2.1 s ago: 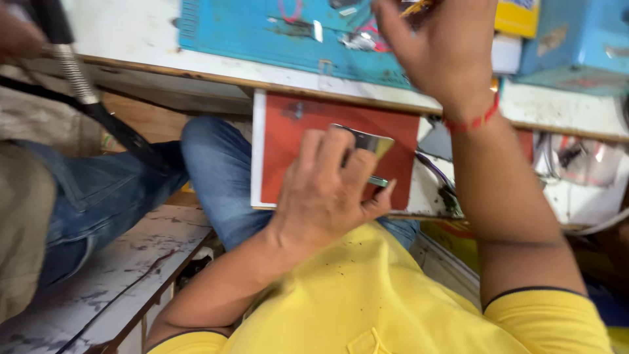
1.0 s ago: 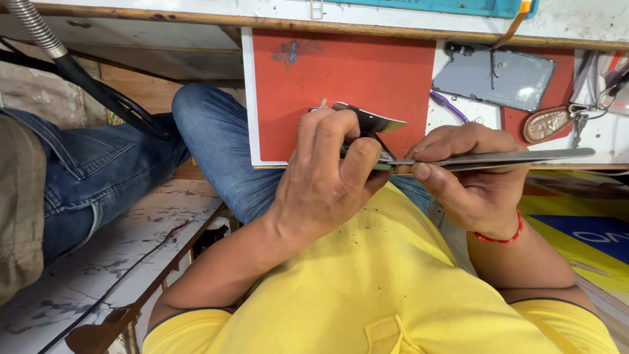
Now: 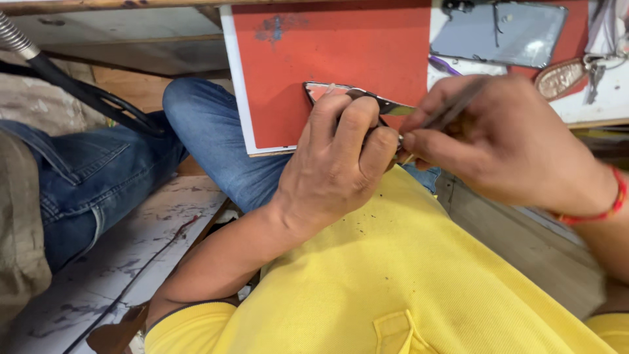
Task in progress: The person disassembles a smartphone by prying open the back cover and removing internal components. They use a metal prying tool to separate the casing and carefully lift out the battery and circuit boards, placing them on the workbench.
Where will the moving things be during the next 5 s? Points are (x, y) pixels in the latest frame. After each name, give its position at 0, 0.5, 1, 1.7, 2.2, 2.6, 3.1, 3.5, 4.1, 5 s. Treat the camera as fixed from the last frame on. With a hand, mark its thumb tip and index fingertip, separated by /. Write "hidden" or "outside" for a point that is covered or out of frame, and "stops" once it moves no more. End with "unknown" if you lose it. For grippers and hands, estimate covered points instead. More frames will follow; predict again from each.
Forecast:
opened smartphone with loose screen: (362, 123) (376, 108) (396, 120) (389, 123) (382, 113) (379, 94) (377, 101) (378, 99) (377, 99) (385, 97)
metal tweezers: (447, 110) (446, 68) (492, 66) (465, 77) (472, 43) (572, 35) (547, 97) (528, 61) (503, 56) (557, 108)
left hand: (385, 133)/(381, 134) (390, 138)/(391, 129) (400, 135)/(397, 118) (400, 158)/(413, 131) (396, 128)/(390, 51) (398, 115)/(397, 48) (405, 123)/(407, 44) (403, 122)/(404, 43) (401, 114)/(403, 36) (402, 119)/(403, 37)
right hand: (417, 141)/(418, 145) (412, 113)/(416, 124) (442, 118)/(436, 134) (434, 146)/(449, 136) (430, 117)/(438, 96) (472, 81)/(472, 76) (478, 115)/(491, 101) (491, 124)/(495, 87) (487, 110)/(489, 67) (473, 110)/(499, 96)

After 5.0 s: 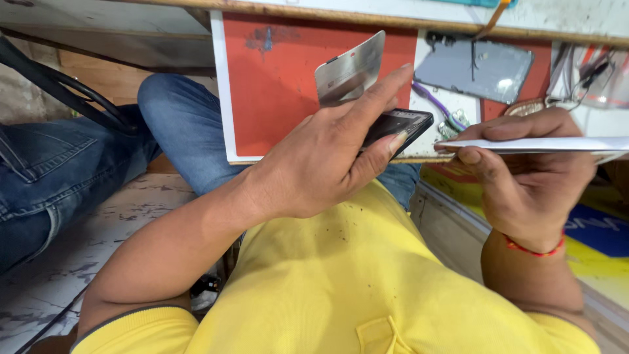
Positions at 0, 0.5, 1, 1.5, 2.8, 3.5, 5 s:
opened smartphone with loose screen: (378, 123) (381, 129) (372, 126) (378, 125) (345, 114) (349, 129) (349, 126)
metal tweezers: (536, 146) (520, 121) (487, 89) (499, 112) (467, 107) (510, 120) (439, 206)
left hand: (394, 146)/(398, 68) (404, 150)/(405, 70) (406, 150)/(413, 111) (402, 136)/(404, 120) (338, 138)/(352, 120) (326, 158)/(369, 130) (331, 148)/(357, 120)
right hand: (459, 140)/(483, 129) (439, 145)/(453, 133) (437, 132)/(442, 134) (429, 139)/(437, 129) (392, 122)/(408, 119) (429, 139)/(438, 125) (379, 153)/(399, 152)

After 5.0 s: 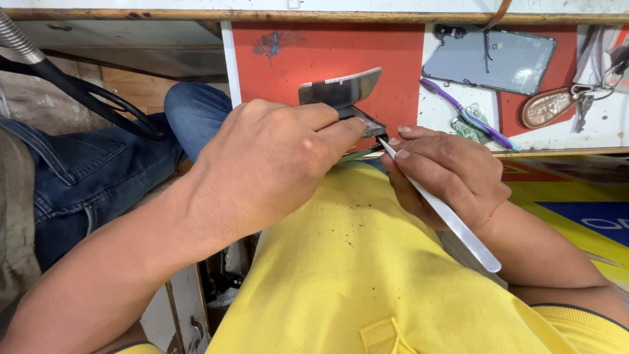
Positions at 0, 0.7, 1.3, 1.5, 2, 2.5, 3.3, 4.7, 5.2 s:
opened smartphone with loose screen: (349, 126) (312, 127) (276, 112) (283, 124) (312, 154) (311, 157) (316, 155) (315, 161) (300, 159)
metal tweezers: (439, 205) (429, 83) (361, 75) (358, 88) (420, 147) (424, 147) (386, 110) (365, 174) (341, 185)
left hand: (332, 148)/(357, 120) (286, 137)/(314, 111) (230, 120)/(241, 92) (246, 136)/(257, 111) (279, 188)/(286, 175) (285, 195)/(294, 181) (282, 184)/(295, 169) (273, 195)/(292, 179) (265, 182)/(283, 166)
right hand: (382, 152)/(398, 151) (400, 103)/(387, 99) (326, 125)/(340, 100) (320, 131)/(339, 111) (386, 167)/(382, 145) (379, 165)/(386, 148) (359, 159)/(355, 156) (326, 171)/(344, 161) (326, 167)/(333, 159)

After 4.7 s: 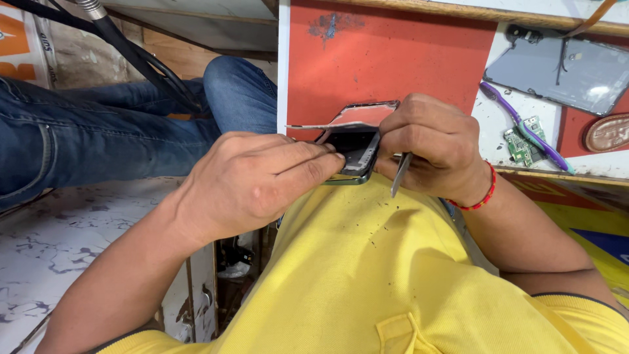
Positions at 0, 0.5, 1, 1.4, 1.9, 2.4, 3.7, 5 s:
opened smartphone with loose screen: (356, 146) (341, 141) (343, 139) (342, 142) (335, 92) (328, 64) (358, 94) (374, 54)
metal tweezers: (403, 165) (377, 173) (398, 170) (395, 171) (456, 93) hidden hidden (422, 87)
left hand: (310, 173)/(332, 159) (303, 159)/(325, 145) (302, 161)/(322, 147) (303, 156)/(317, 140) (280, 94)/(293, 74) (278, 48)/(297, 37) (333, 92)/(335, 73) (382, 78)/outside
right hand: (363, 158)/(385, 149) (364, 154)/(375, 145) (373, 150)/(379, 139) (368, 146)/(379, 136) (402, 102)/(443, 56) (379, 102)/(399, 76) (356, 146)/(386, 50) (395, 92)/(407, 12)

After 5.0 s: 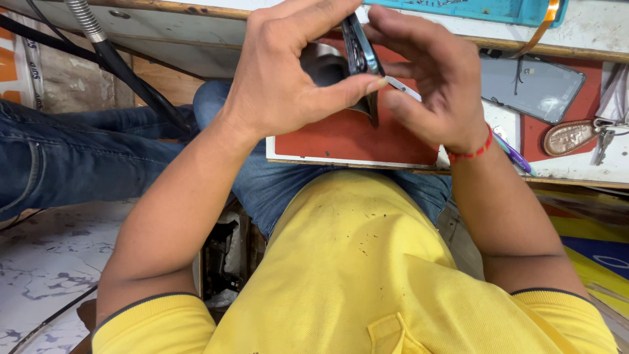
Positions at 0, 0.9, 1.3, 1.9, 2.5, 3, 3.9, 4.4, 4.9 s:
opened smartphone with loose screen: (361, 59) (374, 43) (378, 43) (385, 43) (396, 37) (396, 36) (328, 81) (348, 91) (360, 111)
left hand: (369, 81)/outside (397, 46)/outside (408, 50)/outside (411, 48)/outside (421, 50)/outside (417, 48)/outside (288, 120)/(301, 12) (290, 117)/(323, 18) (283, 129)/(334, 27)
right hand: (381, 94)/(389, 24) (392, 95)/(402, 54) (396, 102)/(403, 54) (404, 95)/(407, 70) (395, 90)/(400, 80) (392, 89)/(398, 78) (353, 131)/(368, 68) (367, 149)/(404, 96) (375, 163)/(427, 125)

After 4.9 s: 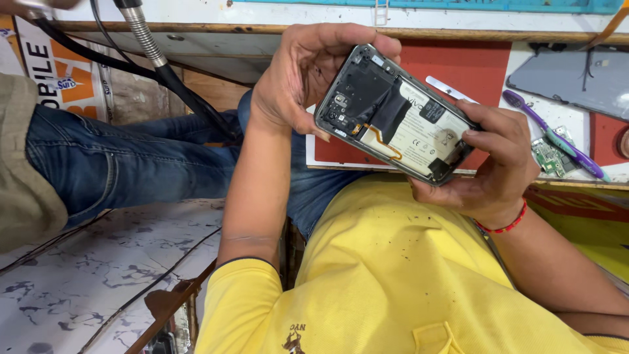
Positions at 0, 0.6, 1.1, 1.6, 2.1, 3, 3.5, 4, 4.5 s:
opened smartphone with loose screen: (395, 115) (401, 122) (400, 131) (408, 135) (417, 96) (401, 88) (392, 81) (393, 88) (391, 87)
left hand: (318, 134)/(370, 33) (361, 155)/(416, 59) (367, 160)/(437, 53) (382, 168)/(474, 48) (430, 134)/(435, 82) (442, 110)/(413, 80) (439, 96)/(405, 69) (438, 99)/(413, 79) (436, 90)/(414, 73)
right hand: (410, 167)/(468, 128) (421, 136)/(433, 79) (424, 129)/(433, 91) (431, 134)/(456, 108) (431, 109)/(459, 86) (423, 107)/(448, 90) (400, 91)/(436, 91) (406, 101)/(438, 101) (414, 98)/(438, 106)

